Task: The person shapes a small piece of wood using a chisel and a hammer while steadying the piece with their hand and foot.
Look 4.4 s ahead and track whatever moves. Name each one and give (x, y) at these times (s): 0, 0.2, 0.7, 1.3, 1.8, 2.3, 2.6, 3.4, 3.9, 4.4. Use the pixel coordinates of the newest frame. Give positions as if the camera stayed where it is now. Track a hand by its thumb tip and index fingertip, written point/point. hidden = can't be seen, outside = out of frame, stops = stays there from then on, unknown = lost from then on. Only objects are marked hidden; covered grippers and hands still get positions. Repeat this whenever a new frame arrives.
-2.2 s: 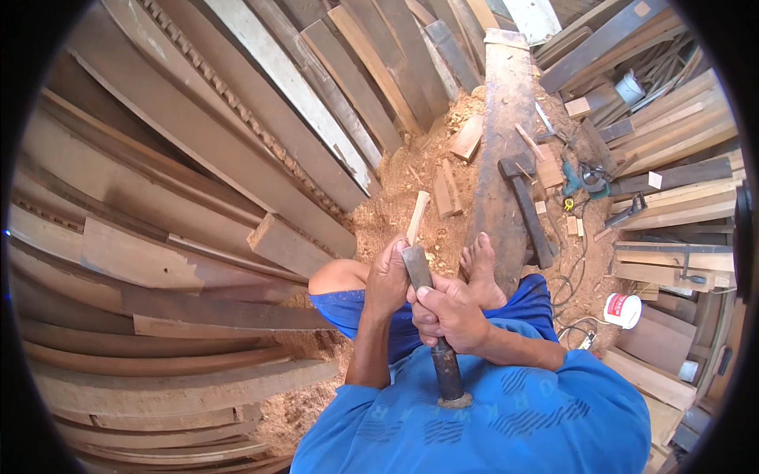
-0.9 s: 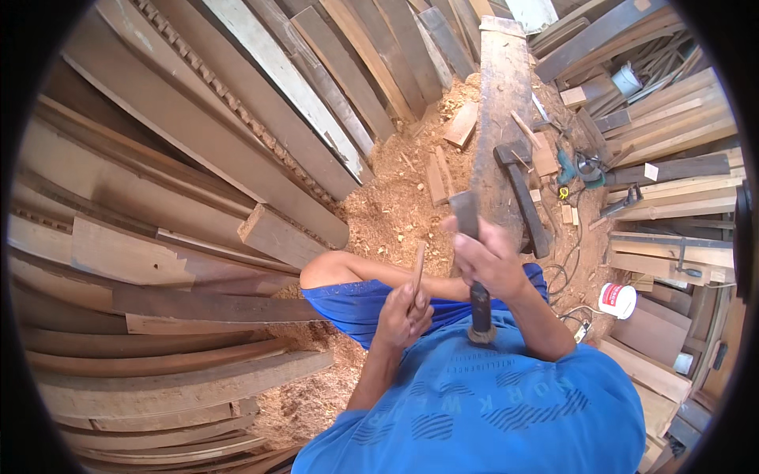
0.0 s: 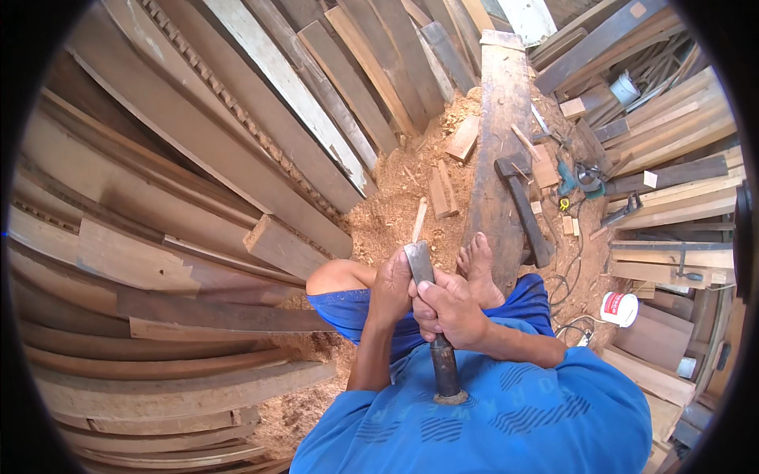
wide chisel with dark handle: (435, 321) (476, 310) (436, 323) (486, 278) (463, 272) (435, 324) (484, 290) (431, 319) (454, 322) (472, 261)
thin wooden stick: (415, 237) (423, 319) (414, 242) (411, 295) (426, 248) (415, 243) (420, 308) (408, 240) (424, 286) (438, 271)
left hand: (404, 249)/(421, 262) (430, 316)/(439, 322) (405, 257)/(423, 257) (395, 298)/(421, 312) (409, 253)/(432, 268) (402, 252)/(419, 264) (419, 303)/(425, 319) (392, 256)/(410, 262) (433, 296)/(431, 302) (421, 268)/(446, 286)
right hand: (421, 284)/(416, 294) (476, 277)/(468, 287) (421, 286)/(414, 296) (479, 241)/(471, 244) (464, 227)/(451, 224) (424, 285)/(415, 295) (483, 245)/(473, 254) (414, 281)/(409, 291) (458, 276)/(448, 285) (449, 234)/(445, 245)

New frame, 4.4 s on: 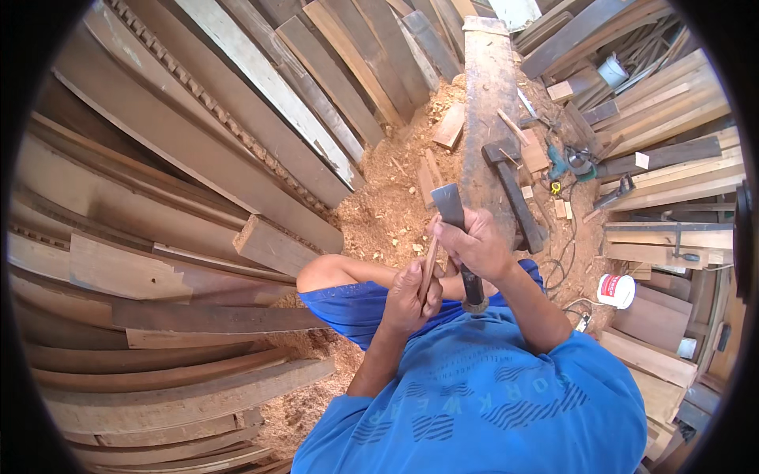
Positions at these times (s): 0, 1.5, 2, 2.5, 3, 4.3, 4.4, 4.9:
wide chisel with dark handle: (464, 251) (463, 260) (421, 310) (479, 299) (421, 313) (449, 271) (425, 310) (481, 281)
thin wooden stick: (429, 263) (432, 261) (398, 220) (433, 306) (399, 219) (411, 232) (402, 218) (408, 289)
left hand: (412, 261)/(439, 278) (422, 266)/(437, 278) (383, 231)/(403, 235) (427, 306)/(433, 325) (381, 227)/(404, 239) (400, 238)/(418, 253) (388, 229)/(405, 239) (403, 289)/(418, 307)
right hand: (439, 225)/(436, 236) (441, 230)/(436, 236) (409, 267)/(397, 275) (479, 252)/(469, 261) (407, 273)/(401, 281) (449, 223)/(437, 223) (416, 262)/(407, 267) (479, 243)/(470, 248)

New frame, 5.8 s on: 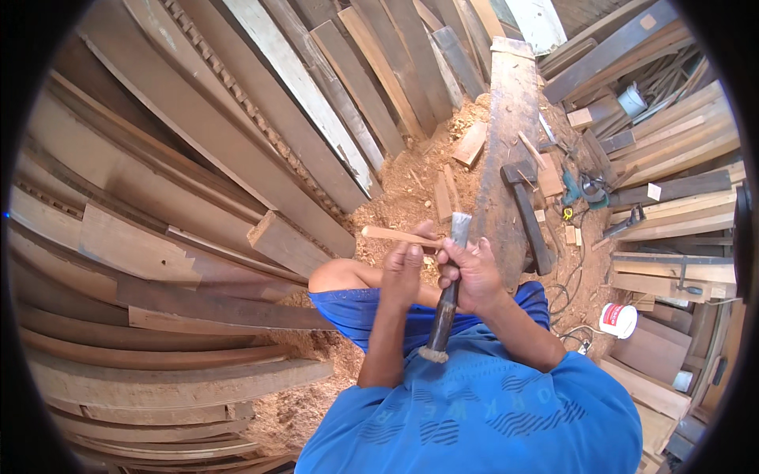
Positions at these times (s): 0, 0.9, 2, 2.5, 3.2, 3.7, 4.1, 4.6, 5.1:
wide chisel with dark handle: (451, 287) (483, 321) (471, 284) (438, 317) (431, 322) (453, 321) (451, 319) (536, 287) (539, 284)
thin wooden stick: (404, 237) (436, 303) (435, 259) (412, 225) (404, 225) (427, 264) (428, 261) (504, 251) (504, 268)
left hand: (411, 244)/(416, 227) (423, 298)/(440, 315) (428, 266)/(443, 276) (397, 227)/(417, 241) (391, 231)/(410, 245) (415, 270)/(441, 280) (416, 264)/(441, 275) (499, 245)/(504, 246) (499, 258)/(500, 256)
right hand: (454, 238)/(449, 247) (485, 279)/(476, 283) (464, 251)/(456, 246) (435, 272)/(426, 273) (420, 284)/(414, 293) (445, 286)/(437, 296) (445, 293)/(431, 295) (530, 281)/(534, 253) (551, 295)/(543, 273)

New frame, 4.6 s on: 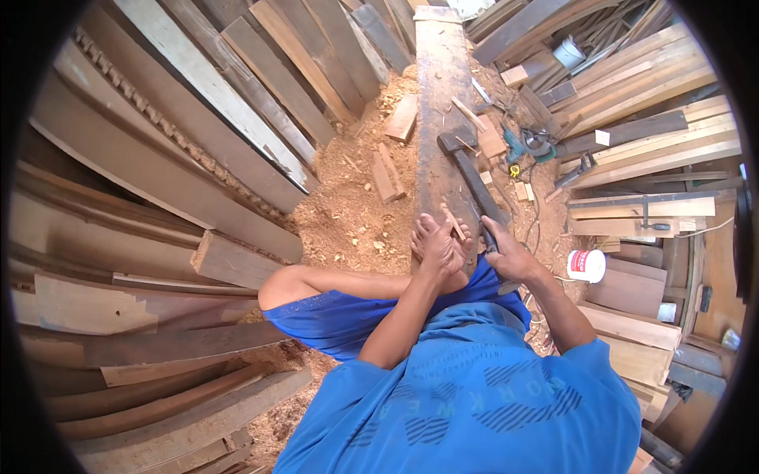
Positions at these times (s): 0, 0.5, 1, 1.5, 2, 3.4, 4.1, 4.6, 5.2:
wide chisel with dark handle: (496, 256) (499, 253) (492, 242) (506, 238) (490, 211) (445, 257) (418, 323) (433, 262) (409, 329)
thin wooden stick: (454, 224) (458, 240) (463, 239) (459, 233) (455, 225) (368, 208) (382, 253) (361, 231) (372, 248)
left hand: (448, 219)/(453, 219) (451, 230)/(451, 229) (458, 231)/(465, 229) (456, 233)/(465, 242) (447, 236)/(453, 237) (367, 223)/(379, 219) (380, 265)/(392, 264) (365, 245)/(375, 241) (370, 272)/(386, 267)
right hand: (489, 251)/(487, 221) (514, 263)/(501, 240) (504, 247)/(490, 230) (508, 243)/(503, 225) (472, 204)/(467, 196) (442, 225)/(423, 221) (402, 288)/(394, 299) (435, 217)/(421, 216) (393, 300)/(384, 307)

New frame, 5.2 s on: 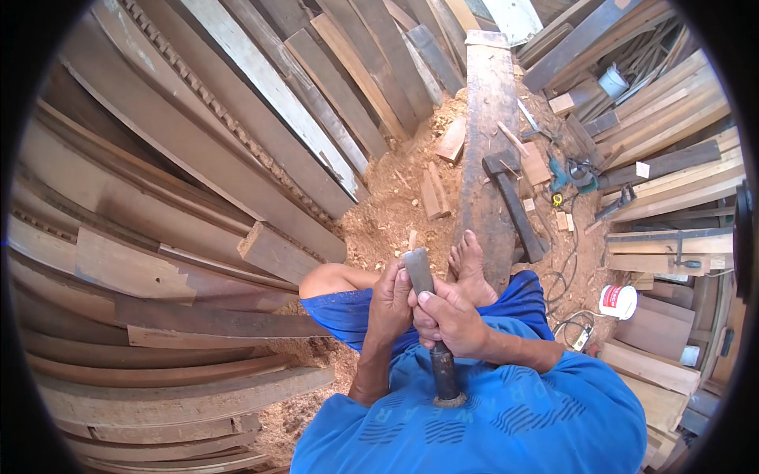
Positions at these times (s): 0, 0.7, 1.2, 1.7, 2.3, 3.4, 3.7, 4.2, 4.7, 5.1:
wide chisel with dark handle: (434, 325) (429, 312) (450, 321) (474, 253) (431, 303) (459, 285) (428, 311) (435, 325) (425, 309) (459, 311)
thin wooden stick: (410, 249) (405, 222) (426, 288) (441, 266) (407, 215) (406, 251) (398, 212) (411, 237) (390, 220) (415, 306)
left hand: (406, 269)/(421, 268) (397, 246)/(415, 240) (425, 297)/(435, 303) (431, 270)/(447, 279) (396, 233)/(417, 239) (404, 271)/(421, 276) (385, 225)/(405, 233) (409, 265)/(421, 275) (380, 235)/(399, 245) (413, 299)/(424, 312)
right hand: (423, 296)/(414, 302) (422, 267)/(413, 272) (460, 284)/(450, 290) (445, 238)/(446, 239) (427, 256)/(416, 258) (465, 246)/(448, 243) (419, 264)/(409, 273) (431, 288)/(422, 298) (416, 266)/(409, 275) (456, 279)/(448, 288)

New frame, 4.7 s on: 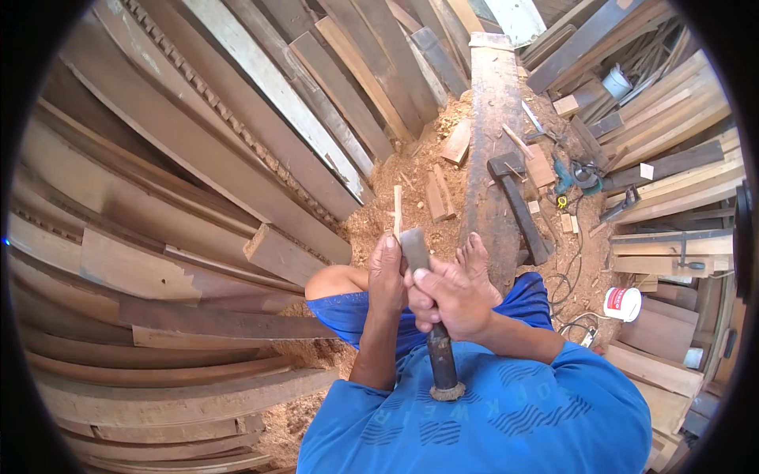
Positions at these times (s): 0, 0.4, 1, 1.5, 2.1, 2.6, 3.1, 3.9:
wide chisel with dark handle: (432, 313) (465, 315) (458, 317) (437, 327) (493, 294) (472, 264) (431, 324) (433, 322)
thin wooden stick: (397, 224) (422, 309) (430, 294) (416, 243) (427, 316) (443, 264) (412, 235) (416, 236)
left hand: (387, 239)/(406, 249) (419, 303)/(430, 315) (413, 289)/(420, 305) (405, 260)/(420, 271) (426, 315)/(432, 333) (426, 270)/(448, 286) (399, 247)/(418, 257) (402, 252)/(421, 252)
right hand: (422, 271)/(416, 279) (462, 283)/(454, 292) (447, 283)/(442, 293) (422, 293)/(417, 305) (493, 259)/(481, 265) (458, 233)/(448, 232) (418, 284)/(409, 294) (420, 283)/(412, 293)

